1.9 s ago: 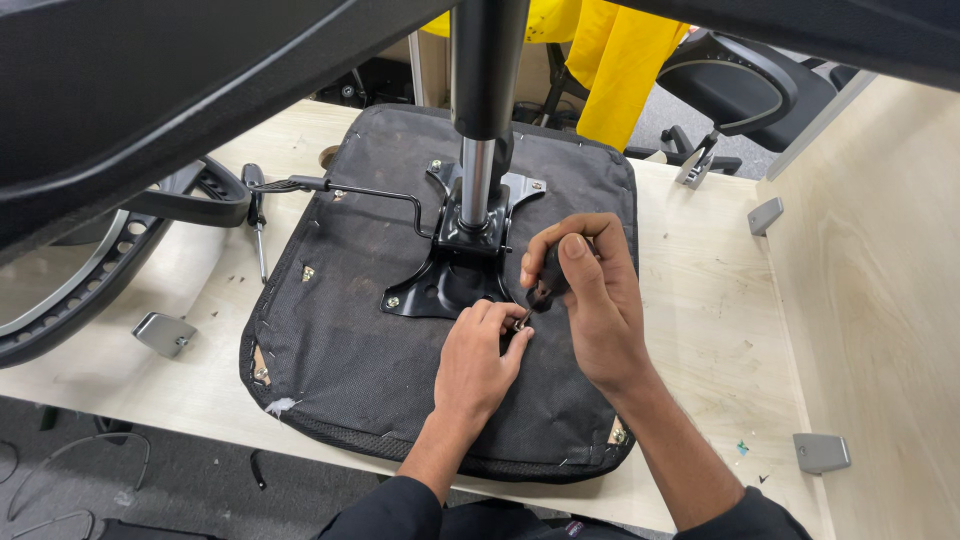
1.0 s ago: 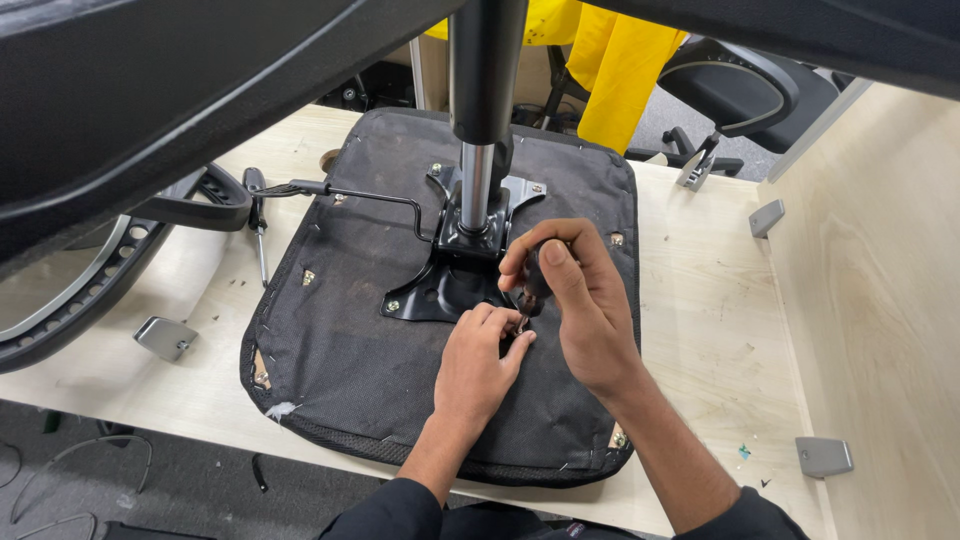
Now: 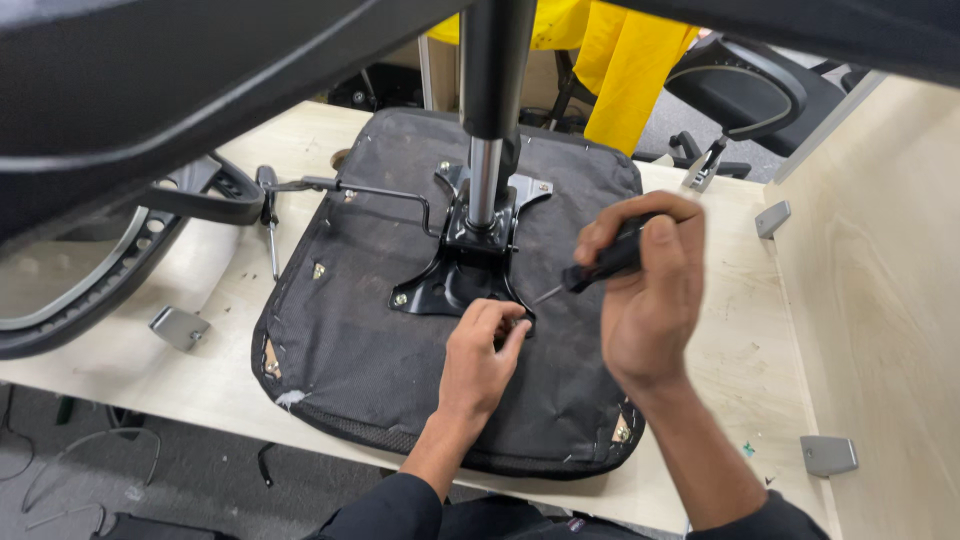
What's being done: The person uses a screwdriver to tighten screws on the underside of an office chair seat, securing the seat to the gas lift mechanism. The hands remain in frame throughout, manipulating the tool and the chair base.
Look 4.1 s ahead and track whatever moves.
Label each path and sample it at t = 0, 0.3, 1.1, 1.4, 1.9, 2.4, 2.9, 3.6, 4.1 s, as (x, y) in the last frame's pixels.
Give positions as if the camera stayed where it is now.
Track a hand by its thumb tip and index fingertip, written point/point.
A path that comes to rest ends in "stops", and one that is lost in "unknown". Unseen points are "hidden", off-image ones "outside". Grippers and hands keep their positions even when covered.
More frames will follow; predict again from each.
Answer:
black-handled screwdriver: (597, 268) (569, 288) (514, 300) (488, 274) (376, 258) (327, 216) (463, 221) (420, 229) (421, 239)
left hand: (526, 325)/(518, 311) (508, 315)/(508, 305) (487, 308)/(483, 275) (471, 281)/(459, 266) (426, 258)/(430, 247) (416, 260)/(408, 236) (431, 288)/(416, 271) (433, 286)/(427, 280) (440, 289)/(434, 283)
right hand: (652, 222)/(629, 216) (534, 289)/(536, 281) (499, 302)/(506, 291) (455, 270)/(447, 200) (336, 238)/(329, 93) (293, 205)/(280, 58) (417, 175)/(422, 166) (432, 160)/(427, 177) (415, 182)/(426, 183)

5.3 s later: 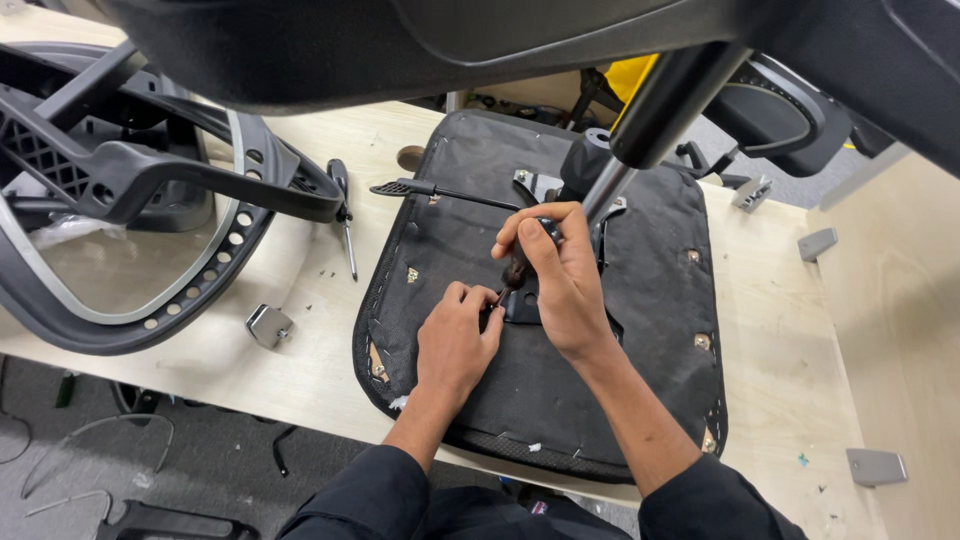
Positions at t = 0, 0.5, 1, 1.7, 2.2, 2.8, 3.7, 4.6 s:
black-handled screwdriver: (518, 267) (509, 272) (518, 269) (521, 261) (520, 261) (537, 271) stops
right hand: (532, 224)/(522, 226) (513, 230)/(506, 231) (538, 222)/(528, 223) (563, 212)/(522, 224) (564, 206)/(521, 214) (560, 227)/(553, 226) (545, 228)/(532, 231) (557, 220)/(544, 223)

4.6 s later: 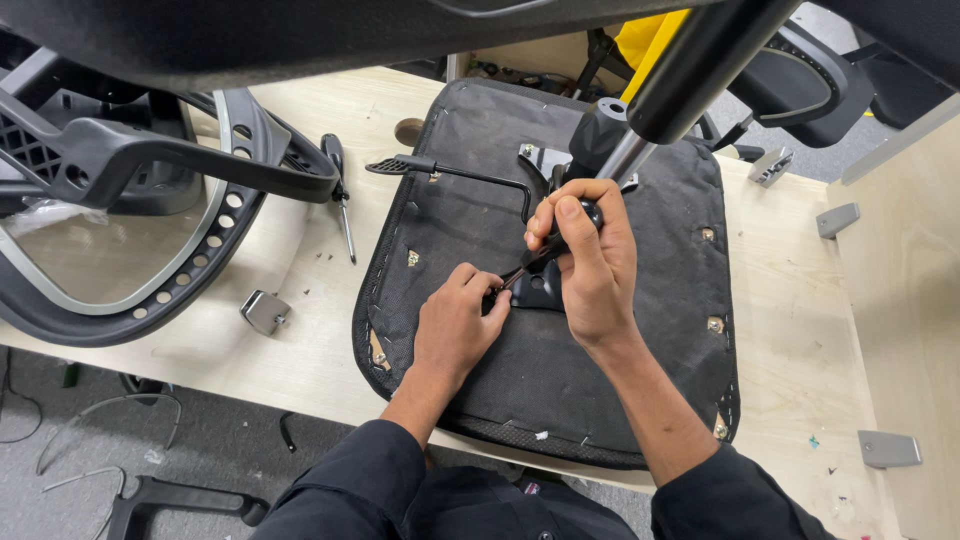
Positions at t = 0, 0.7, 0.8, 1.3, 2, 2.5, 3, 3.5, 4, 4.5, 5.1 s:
black-handled screwdriver: (543, 255) (539, 257) (543, 255) (539, 254) (523, 254) stops
right hand: (568, 203)/(554, 207) (557, 210)/(543, 213) (562, 209)/(548, 211) (562, 201)/(554, 192) (551, 211)/(535, 205) (561, 205)/(532, 209) (556, 208)/(533, 208) (554, 212)/(528, 204) (557, 203)/(522, 206) (546, 213)/(520, 206) (555, 203)/(520, 208)

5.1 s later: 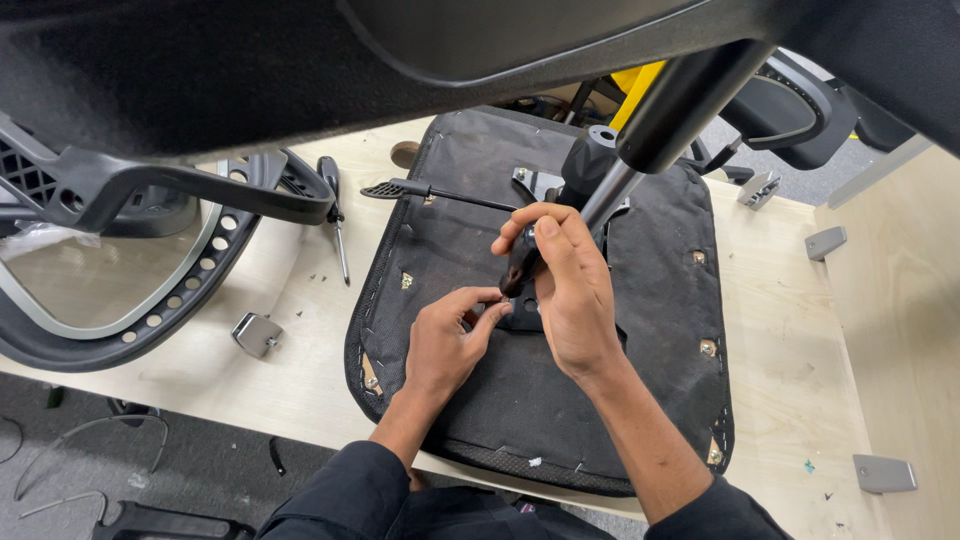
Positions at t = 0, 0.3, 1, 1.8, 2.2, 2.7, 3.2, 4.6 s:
right hand: (548, 223)/(514, 228) (530, 237)/(529, 216) (540, 233)/(517, 225) (554, 222)/(523, 222) (545, 225)/(520, 224) (558, 221)/(540, 222) (548, 223)/(534, 224) (550, 227)/(508, 218)

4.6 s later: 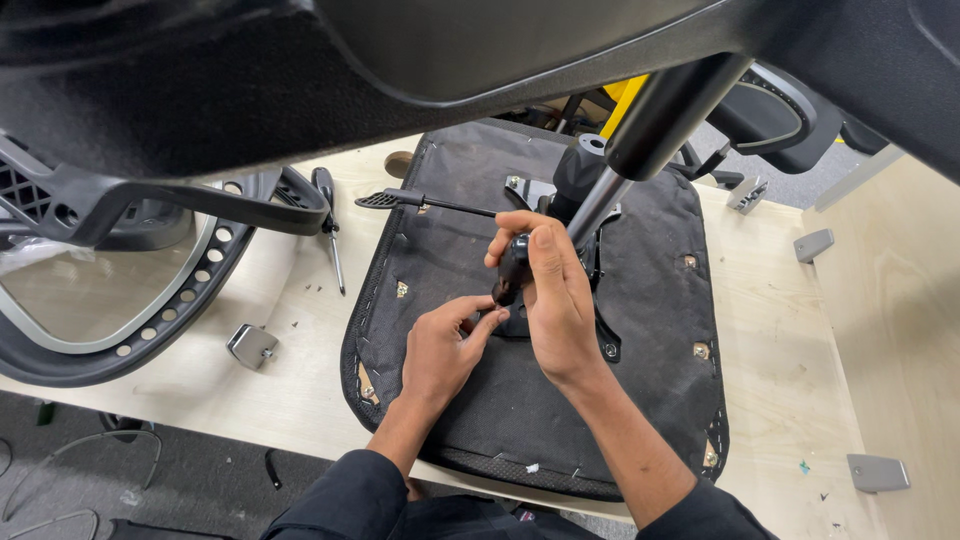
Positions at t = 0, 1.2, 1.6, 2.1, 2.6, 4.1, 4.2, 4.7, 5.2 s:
right hand: (542, 235)/(501, 227) (540, 231)/(517, 224) (536, 231)/(507, 230) (539, 229)/(505, 226) (544, 230)/(503, 233) (539, 229)/(522, 221) (539, 228)/(523, 227) stops

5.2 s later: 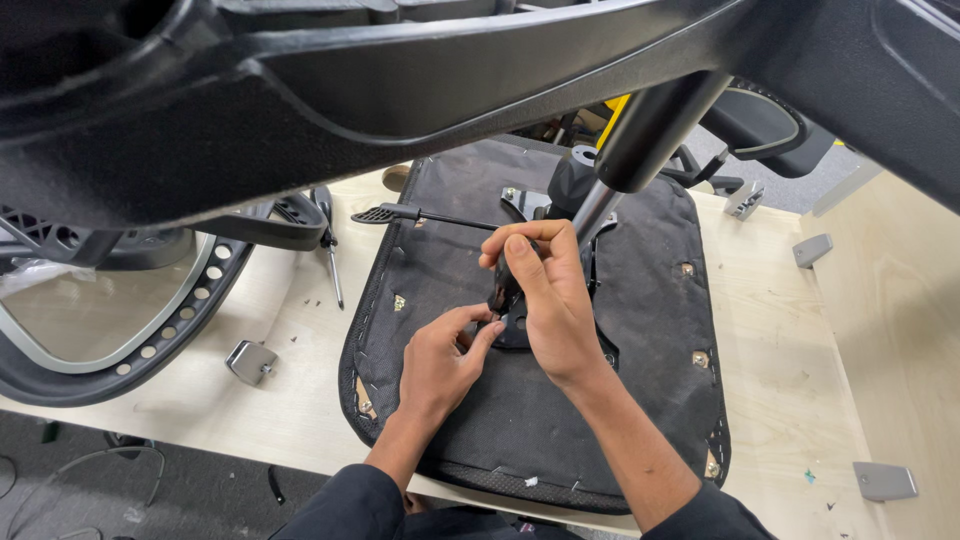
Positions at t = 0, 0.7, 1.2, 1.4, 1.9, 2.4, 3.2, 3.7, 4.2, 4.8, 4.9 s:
right hand: (521, 242)/(508, 241) (538, 230)/(507, 244) (516, 240)/(506, 243) (533, 229)/(506, 242) (533, 234)/(499, 249) (536, 233)/(493, 240) (527, 234)/(494, 243) (525, 235)/(506, 239) (516, 245)/(500, 241) (520, 240)/(503, 238) (527, 236)/(495, 241)

